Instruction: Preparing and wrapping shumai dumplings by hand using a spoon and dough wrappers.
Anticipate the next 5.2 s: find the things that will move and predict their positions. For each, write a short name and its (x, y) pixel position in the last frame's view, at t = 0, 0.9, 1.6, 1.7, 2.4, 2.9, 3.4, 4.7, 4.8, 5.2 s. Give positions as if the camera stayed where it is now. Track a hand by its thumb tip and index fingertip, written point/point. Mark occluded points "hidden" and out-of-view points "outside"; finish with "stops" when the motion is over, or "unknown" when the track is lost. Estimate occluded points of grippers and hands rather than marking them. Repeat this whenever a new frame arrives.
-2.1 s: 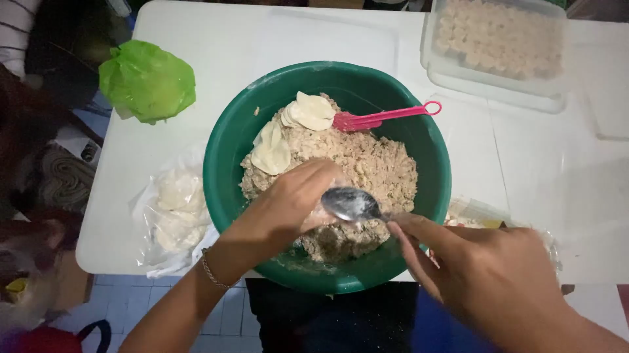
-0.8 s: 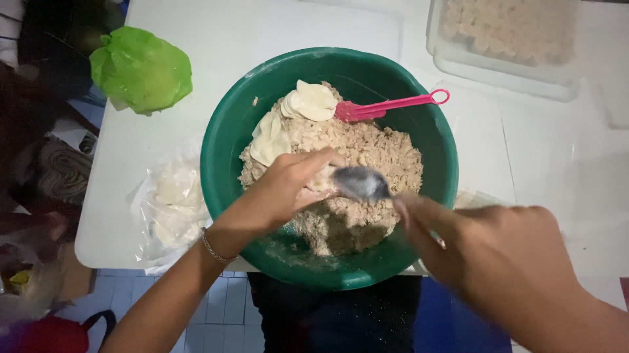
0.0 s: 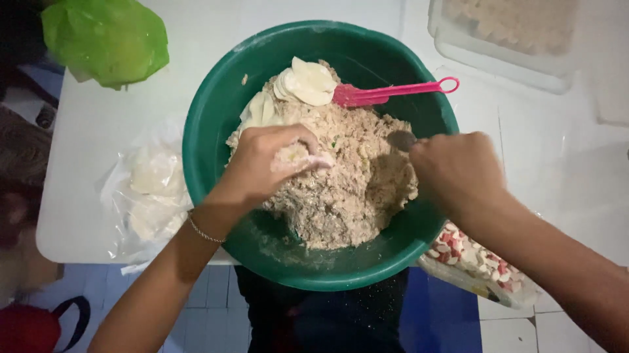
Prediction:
metal spoon: (406, 143) (410, 210) (409, 199) (402, 203) (402, 187) (390, 199) (377, 219) (377, 195) stops
shumai dumpling with red topping: (292, 156) (341, 207) (347, 187) (340, 194) (344, 179) (333, 185) (323, 177) (369, 240) (386, 239) (328, 257)
left hand: (329, 170)/(318, 156) (377, 243)/(366, 214) (349, 207)/(371, 162) (350, 213)/(375, 174) (367, 203)/(360, 141) (347, 186)/(373, 174) (363, 201)/(351, 186) (387, 281)/(361, 189) (369, 263)/(351, 212) (369, 279)/(351, 249)
right hand: (437, 163)/(441, 171) (443, 218)/(460, 238) (445, 231)/(449, 224) (440, 234)/(442, 229) (454, 239)/(441, 216) (422, 233)/(431, 229) (409, 212)/(417, 220) (371, 255)/(376, 228) (397, 252)/(405, 229) (475, 247)/(485, 238)

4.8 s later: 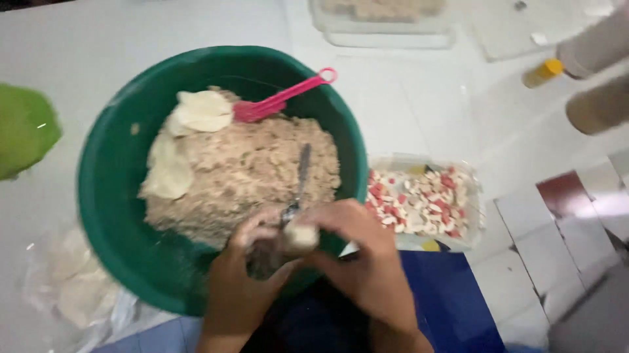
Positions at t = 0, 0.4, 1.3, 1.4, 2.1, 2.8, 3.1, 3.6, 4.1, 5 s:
shumai dumpling with red topping: (301, 237) (257, 273) (272, 195) (279, 166) (268, 162) (269, 162) (269, 166) (270, 172) stops
left hand: (303, 263)/(272, 221) (306, 278)/(279, 256) (293, 188)/(298, 170) (310, 178)/(291, 165) (280, 173)/(296, 139) (299, 179)/(295, 168) (306, 193)/(290, 175) (306, 194)/(278, 182) (306, 195)/(293, 172) (305, 195)/(284, 177)
right hand: (297, 249)/(299, 225) (395, 212)/(399, 201) (408, 191)/(412, 180) (366, 195)/(376, 183) (267, 173)/(257, 159) (291, 145)/(285, 143) (406, 160)/(410, 154) (402, 202)/(401, 189) (382, 191)/(375, 176) (390, 176)/(387, 171)

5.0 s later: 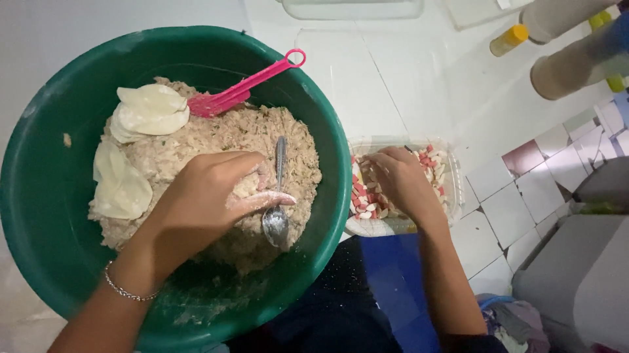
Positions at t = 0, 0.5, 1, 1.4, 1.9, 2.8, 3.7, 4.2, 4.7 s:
shumai dumpling with red topping: (247, 184) (245, 175) (252, 184) (251, 187) (248, 177) (170, 128) (129, 112) (219, 159) (237, 175)
small red topping piece: hidden hidden hidden hidden (373, 185) hidden hidden (236, 189) (215, 187)
left hand: (287, 206)/(260, 187) (286, 187)/(260, 178) (286, 202)/(263, 186) (288, 209)/(270, 188) (286, 196)/(272, 185) (215, 122)/(165, 126) outside/(153, 60) (248, 172)/(239, 156) (268, 189)/(259, 177)
right hand: (371, 166)/(367, 159) (360, 189)/(354, 179) (369, 190)/(364, 175) (371, 187)/(366, 181) (369, 189)/(369, 178) (224, 275)/(214, 275) (204, 271)/(195, 271) (245, 202)/(231, 180) (217, 201)/(234, 193)

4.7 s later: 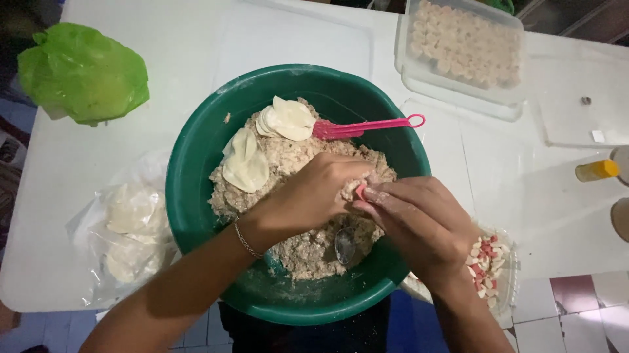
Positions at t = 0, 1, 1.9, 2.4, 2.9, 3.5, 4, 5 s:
shumai dumpling with red topping: (354, 190) (353, 185) (349, 183) (356, 169) (373, 173) (326, 190) (470, 85) (421, 99)
small red topping piece: (361, 191) (353, 182) (350, 180) (352, 164) (367, 167) hidden hidden (415, 98)
left hand: (372, 210)/(373, 198) (382, 208)/(380, 194) (376, 202)/(382, 183) (393, 191)/(399, 157) (356, 210)/(379, 111) (254, 117)/(357, 121) (324, 140)/(338, 126) (342, 136)/(332, 120)
right hand: (353, 202)/(377, 201) (372, 238)/(383, 197) (366, 230)/(383, 189) (412, 209)/(407, 171) (348, 181)/(356, 155) (321, 203)/(318, 169) (452, 94)/(456, 77) (424, 112)/(423, 80)

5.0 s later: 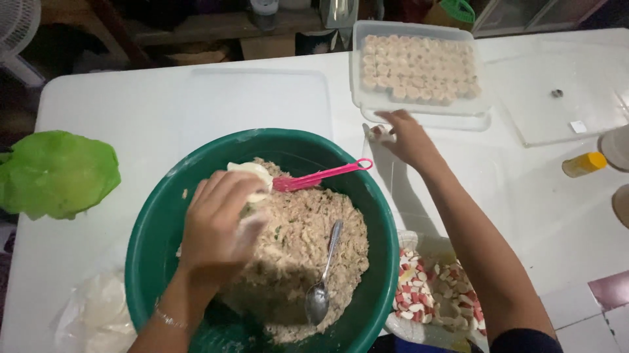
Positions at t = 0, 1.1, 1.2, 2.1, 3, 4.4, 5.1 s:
metal spoon: (325, 273) (327, 272) (329, 270) (330, 261) (333, 282) hidden (313, 288)
round dough wrapper: (250, 177) (243, 176) (229, 172) (236, 182) (200, 251) (190, 243) (192, 279)
small red topping piece: (376, 130) (371, 144) stops
left hand: (271, 213)/(268, 193) (226, 168)/(226, 176) (207, 168)/(207, 169) (207, 165)/(217, 182) (189, 247)/(196, 224) (180, 247)/(187, 221) (158, 294)/(199, 251)
right hand: (387, 143)/(378, 113) (338, 263)/(327, 251) (341, 268)/(329, 252) (349, 262)/(328, 246) (364, 262)/(333, 253) (323, 339)/(311, 332) (299, 331)/(296, 319)

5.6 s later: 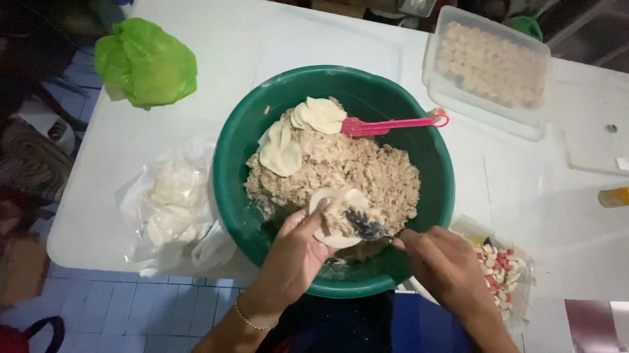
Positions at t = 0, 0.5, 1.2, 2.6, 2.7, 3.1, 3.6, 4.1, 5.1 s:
metal spoon: (377, 232) (388, 176) (391, 200) (389, 214) (404, 193) (413, 188) (434, 219) (398, 212) (393, 205)
round dough wrapper: (337, 218) (291, 190) (307, 197) (304, 204) (327, 202) (368, 250) (353, 199) (352, 192) (356, 189)
left hand: (326, 203)/(334, 195) (296, 207)/(278, 182) (321, 225)/(288, 196) (288, 218)/(285, 204) (306, 203)/(316, 191) (416, 271)/(387, 213) (374, 227)/(368, 207) (347, 208)/(373, 183) (376, 224)/(378, 182)
right hand: (398, 245)/(404, 240) (401, 206)/(403, 205) (425, 224)/(426, 228) (399, 238)/(407, 245) (387, 235)/(406, 243) (387, 244)/(390, 229) (439, 244)/(439, 273) (428, 246)/(424, 228) (416, 234)/(416, 225)

